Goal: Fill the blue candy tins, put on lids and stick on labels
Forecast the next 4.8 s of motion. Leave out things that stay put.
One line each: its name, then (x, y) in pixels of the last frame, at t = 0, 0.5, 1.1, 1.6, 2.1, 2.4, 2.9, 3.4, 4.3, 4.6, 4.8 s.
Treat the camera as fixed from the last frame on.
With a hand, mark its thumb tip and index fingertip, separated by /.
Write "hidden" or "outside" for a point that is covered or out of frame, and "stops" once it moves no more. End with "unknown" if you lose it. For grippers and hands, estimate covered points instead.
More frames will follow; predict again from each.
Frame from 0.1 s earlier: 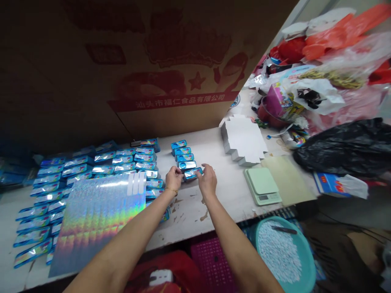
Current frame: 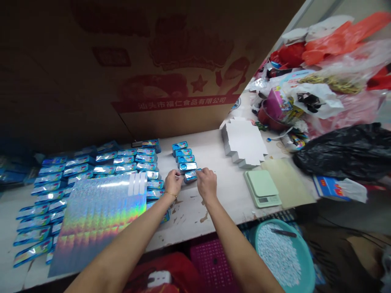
holographic label sheet: (101, 221) (104, 222) (100, 225) (95, 219) (95, 219) (95, 219) (96, 229) (89, 231) (92, 216) stops
holographic label sticker: hidden hidden (123, 180) (165, 175) (184, 166) stops
holographic label sticker: hidden hidden hidden hidden hidden hidden hidden (118, 188) (181, 158) stops
left hand: (182, 177)/(181, 175) (126, 182)/(126, 176) (122, 178)/(125, 178) (158, 177)/(159, 170) (176, 166)/(175, 161) (176, 165)/(177, 159) (113, 189)/(114, 181) (113, 189)/(114, 183) (172, 158)/(171, 154) (175, 157)/(175, 154) (157, 158)/(159, 154)
right hand: (199, 174)/(196, 171) (145, 180)/(141, 174) (125, 187)/(123, 186) (174, 171)/(174, 171) (191, 164)/(190, 165) (191, 166)/(191, 162) (134, 183)/(131, 176) (116, 189)/(115, 189) (187, 157)/(187, 158) (189, 157)/(190, 155) (180, 163)/(177, 160)

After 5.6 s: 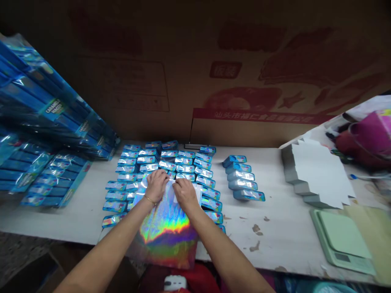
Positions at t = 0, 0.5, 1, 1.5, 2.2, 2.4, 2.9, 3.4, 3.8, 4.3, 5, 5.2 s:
holographic label sheet: (165, 223) (170, 211) (170, 211) (170, 211) (163, 225) (162, 224) (165, 223) (166, 224) (169, 226) (170, 224) (171, 221) (174, 222)
holographic label sticker: (172, 182) (219, 176) (240, 163) (242, 164) (242, 167) stops
holographic label sticker: hidden hidden hidden hidden hidden hidden hidden hidden hidden hidden (169, 179) (188, 179)
left hand: (168, 179)/(170, 179) (213, 177)/(210, 171) (229, 161)/(231, 158) (230, 162)/(230, 159) (160, 182)/(156, 179) (159, 182)/(156, 180) (160, 182)/(156, 181) (161, 181)/(156, 182) (161, 181)/(157, 183) (161, 181)/(158, 181) (164, 180)/(162, 179) (168, 178)/(168, 174)
right hand: (175, 188)/(172, 187) (230, 175)/(227, 176) (250, 165)/(247, 165) (250, 168)/(247, 164) (169, 186)/(168, 182) (170, 186)/(169, 182) (172, 185)/(170, 179) (172, 188)/(169, 180) (175, 188)/(169, 180) (173, 186)/(170, 179) (172, 185)/(169, 186) (193, 175)/(191, 176)

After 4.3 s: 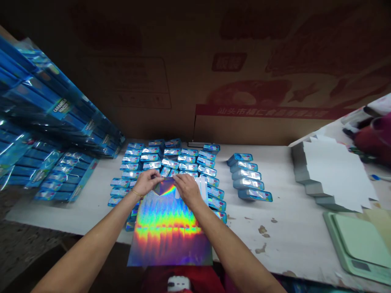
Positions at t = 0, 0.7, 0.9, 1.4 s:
holographic label sheet: (171, 222) (173, 219) (175, 220) (180, 209)
holographic label sticker: hidden (171, 177) (190, 177) (239, 162)
left hand: (163, 178)/(161, 179) (167, 178)/(165, 177) (170, 176)/(170, 172) (232, 161)/(227, 158)
right hand: (175, 184)/(172, 177) (174, 183)/(171, 184) (194, 173)/(193, 174) (252, 164)/(252, 165)

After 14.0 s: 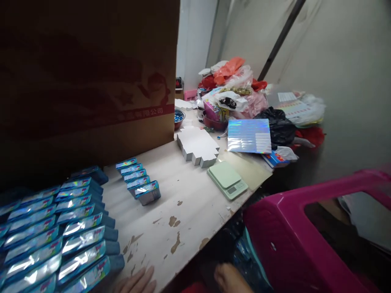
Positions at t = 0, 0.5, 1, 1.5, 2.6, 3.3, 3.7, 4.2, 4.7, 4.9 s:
white cardboard box blank: (199, 142) (199, 142) (198, 141) (193, 238) (193, 216) (185, 208) (187, 209) (182, 202) stops

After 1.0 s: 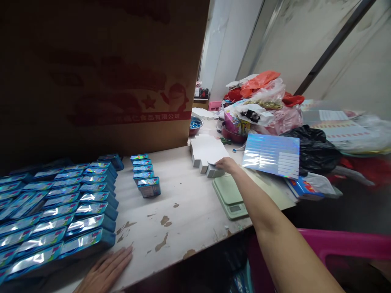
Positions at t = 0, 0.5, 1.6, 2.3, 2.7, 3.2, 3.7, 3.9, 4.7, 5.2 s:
white cardboard box blank: (209, 150) (176, 241) (185, 222) (179, 211) (180, 212) (177, 204) (179, 204) (178, 204) (179, 204) (177, 214)
left hand: (123, 286)/(133, 257) outside/(114, 279) (173, 258)/(171, 260) (176, 248)/(174, 249) (178, 249)/(174, 247) (172, 244)/(174, 240) (175, 246)/(181, 235) (173, 244)/(177, 240) (174, 253)/(171, 251) (153, 239)/(156, 213)
right hand: (217, 163)/(217, 163) outside (207, 278)/(197, 265) (183, 245)/(185, 247) (185, 277)/(177, 251) (186, 247)/(179, 233) (185, 246)/(182, 245) (184, 246)/(182, 247) (181, 245)/(180, 245) (171, 264)/(168, 262)

